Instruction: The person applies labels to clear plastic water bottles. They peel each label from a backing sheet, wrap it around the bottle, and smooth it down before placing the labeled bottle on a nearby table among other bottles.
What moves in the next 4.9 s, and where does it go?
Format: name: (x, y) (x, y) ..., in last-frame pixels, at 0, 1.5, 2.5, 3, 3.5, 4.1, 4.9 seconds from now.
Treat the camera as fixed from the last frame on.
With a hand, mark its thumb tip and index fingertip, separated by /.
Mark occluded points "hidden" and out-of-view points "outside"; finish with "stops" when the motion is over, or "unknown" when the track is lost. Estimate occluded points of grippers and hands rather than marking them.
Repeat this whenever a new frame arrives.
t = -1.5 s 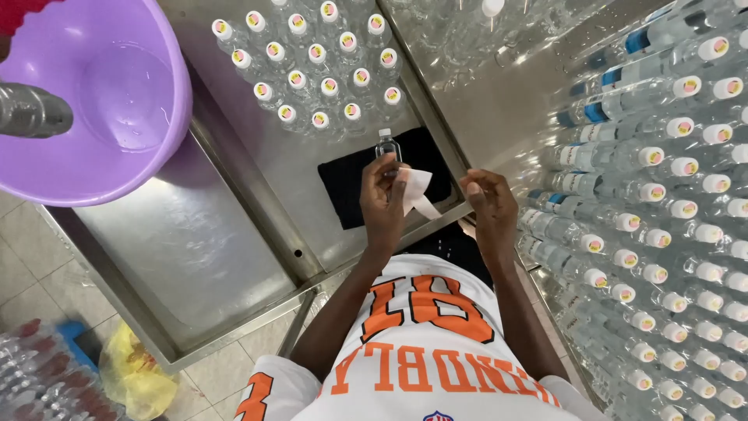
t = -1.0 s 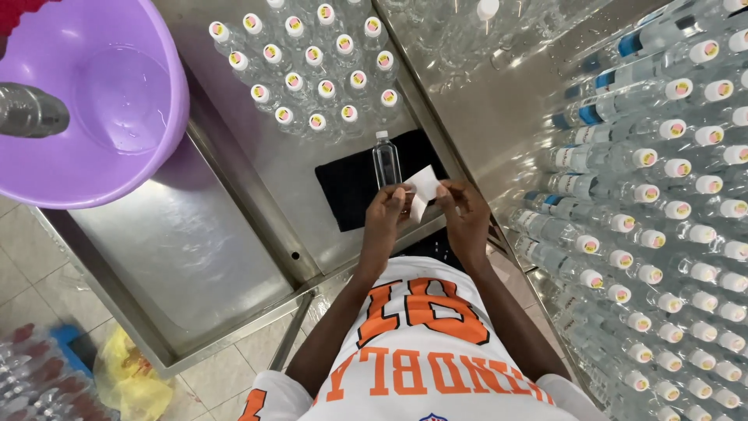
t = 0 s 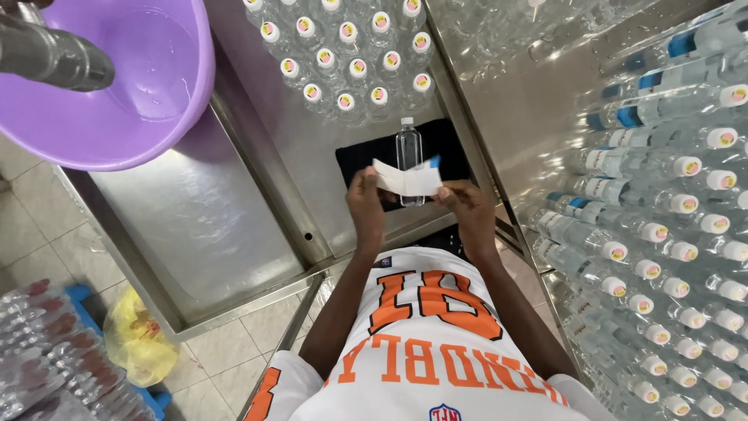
clear water bottle with plain white cap: (409, 157) (409, 157) (409, 157) (409, 157) (416, 161) (391, 198) (416, 195)
blue and white bottle label: (423, 177) (419, 186) (417, 189) (414, 187) (410, 184) (428, 189) (438, 206)
white label backing strip: (394, 179) (316, 152) stops
left hand: (372, 169)/(383, 178) (411, 193)/(406, 193) (404, 192)/(390, 191) (406, 191)/(387, 187) (405, 189)/(382, 183) (392, 148)/(380, 154) (446, 155)/(408, 121)
right hand: (442, 188)/(437, 187) (434, 198)/(433, 195) (427, 192)/(429, 197) (426, 195)/(430, 197) (412, 188)/(444, 187) (426, 211)/(470, 171) (458, 193)/(472, 156)

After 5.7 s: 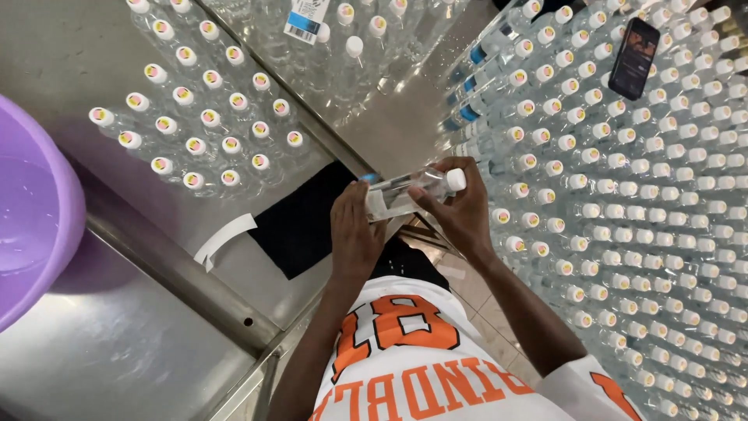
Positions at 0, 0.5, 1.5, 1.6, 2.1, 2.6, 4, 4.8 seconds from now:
clear water bottle with plain white cap: (411, 192) (446, 180) hidden hidden (477, 171) stops
blue and white bottle label: (383, 201) (429, 187) hidden hidden (459, 174) stops
clear water bottle with stickered cap: hidden hidden (438, 37) (437, 46) (361, 186) (310, 217) (310, 208) (310, 208)
blue and white bottle label: hidden hidden hidden hidden hidden hidden (312, 139) (394, 201)
white label backing strip: hidden hidden hidden hidden hidden hidden (312, 139) (394, 201)
left hand: (388, 211)/(367, 182) (417, 224)/(403, 178) (319, 223)/(312, 209) (310, 224)/(305, 212) (264, 230)/(265, 222) (283, 163)/(283, 159) (283, 174)/(272, 164) (380, 202)/(371, 192)
right hand: (407, 191)/(435, 170) (450, 190)/(458, 156) (424, 35)/(455, 10) (425, 43)/(458, 25) (340, 181)/(350, 146) (291, 221)/(303, 191) (351, 217)/(343, 199) (390, 214)/(397, 184)

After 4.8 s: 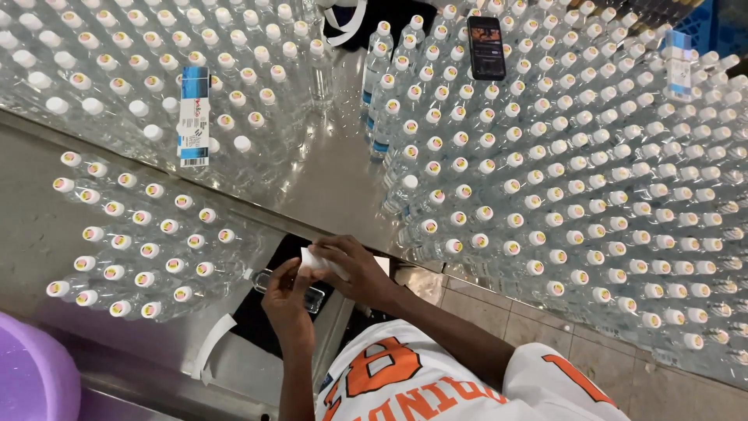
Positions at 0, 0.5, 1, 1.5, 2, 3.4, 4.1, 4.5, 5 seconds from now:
blue and white bottle label: (318, 262) (312, 266) (307, 265) (293, 255) (315, 243) (287, 283) (281, 277) (282, 284) (276, 295)
white label backing strip: (318, 262) (312, 266) (307, 265) (293, 255) (315, 243) (287, 283) (281, 277) (282, 284) (276, 295)
left hand: (305, 268)/(297, 261) (304, 267)/(300, 261) (299, 267)/(293, 262) (286, 261)/(288, 258) (288, 277)/(285, 273) (273, 278)/(272, 273) (271, 280)/(268, 276) (236, 289)/(236, 284) (243, 306)/(241, 297)
right hand: (317, 275)/(311, 247) (312, 277)/(308, 256) (305, 275)/(297, 261) (292, 259)/(290, 248) (327, 206)/(343, 194) (280, 278)/(272, 267) (275, 285)/(263, 273) (281, 290)/(273, 266) (303, 278)/(291, 268)

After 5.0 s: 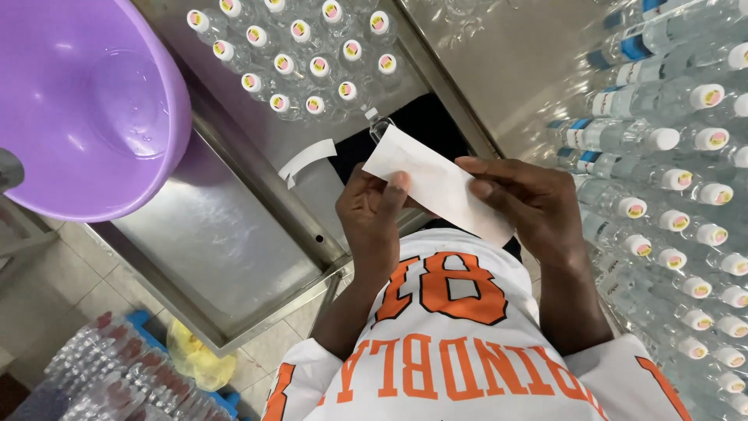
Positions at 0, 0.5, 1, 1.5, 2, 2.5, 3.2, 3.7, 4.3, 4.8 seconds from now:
blue and white bottle label: (438, 185) (443, 170) (440, 175) (454, 188) (426, 171) (440, 153) (432, 172) (427, 179) (426, 187) (421, 193)
white label backing strip: (438, 185) (443, 170) (440, 175) (454, 189) (426, 173) (439, 155) (428, 176) (423, 180) (419, 183) (415, 192)
left hand: (402, 177)/(398, 161) (409, 158)/(403, 146) (424, 169)/(418, 151) (440, 170)/(436, 156) (419, 147)/(420, 120) (411, 165)/(410, 154) (417, 178)/(424, 167) (409, 169)/(420, 168) (406, 168)/(415, 169) (399, 170)/(407, 170)
right hand: (478, 185)/(469, 163) (468, 163)/(466, 139) (434, 167)/(434, 151) (465, 145)/(464, 146) (462, 134)/(457, 129) (462, 139)/(457, 146) (431, 172)/(431, 171) (430, 167)/(429, 172) (420, 169)/(419, 175) (413, 172)/(412, 175)

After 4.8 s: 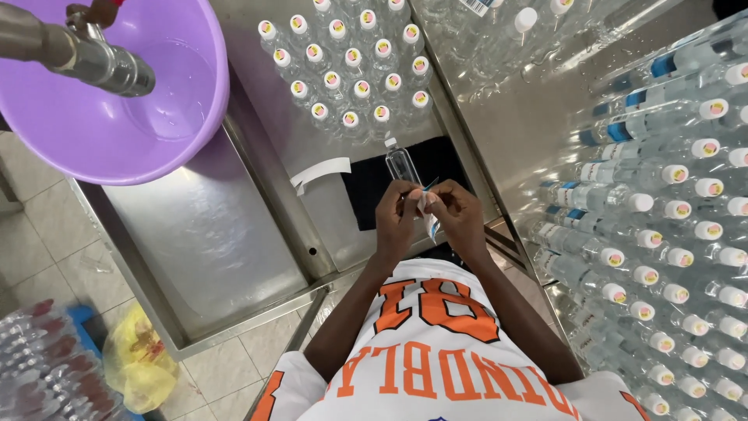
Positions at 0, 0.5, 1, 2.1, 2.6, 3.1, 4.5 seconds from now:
blue and white bottle label: (430, 214) (434, 212) (437, 206) (489, 163) (412, 180) (412, 190) (415, 204)
white label backing strip: (427, 210) (432, 212) (435, 208) (325, 164) stops
left hand: (416, 189)/(421, 192) (420, 193)/(424, 192) (430, 201)/(428, 194) (318, 161)/(288, 166) (397, 186)/(385, 170) (391, 193)/(387, 189) (398, 214)/(387, 207)
right hand: (428, 193)/(425, 196) (437, 196)/(432, 190) (438, 202)/(433, 197) (495, 175)/(490, 171) (464, 168)/(452, 160) (427, 219)/(427, 202) (429, 194)/(430, 195)

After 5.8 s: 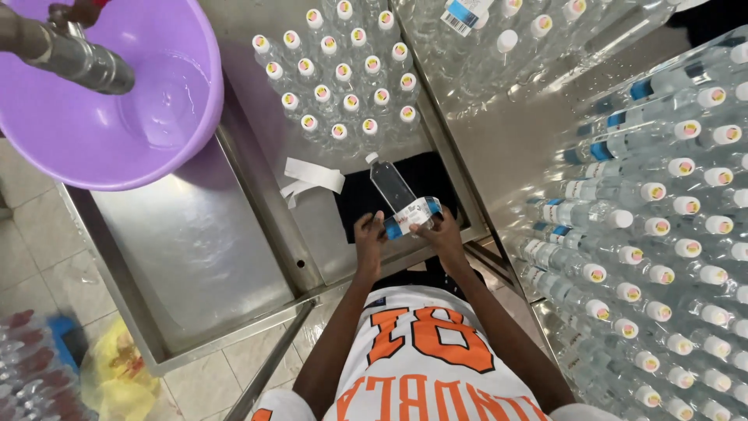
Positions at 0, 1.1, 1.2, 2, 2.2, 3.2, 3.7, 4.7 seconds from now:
clear water bottle with stickered cap: (394, 191) (401, 195) (421, 216) (562, 233) (564, 232) hidden hidden hidden
blue and white bottle label: (411, 216) (387, 186) (397, 190) (506, 231) (511, 230) hidden hidden hidden
clear water bottle with stickered cap: hidden hidden hidden hidden hidden (657, 29) (573, 103) (397, 191)
left hand: (380, 213)/(372, 215) (449, 192)/(394, 128) (467, 207)/(410, 133) (507, 258)/(509, 209) (488, 261)/(488, 219) (411, 195)/(404, 179) (381, 177)/(382, 168) (439, 38)/(455, 24)
right hand: (409, 224)/(429, 203) (438, 201)/(466, 154) (412, 212)/(452, 159) (543, 234)/(588, 202) (538, 233)/(580, 208) (610, 40)/(693, 25) (566, 96)/(603, 100) (390, 197)/(406, 174)

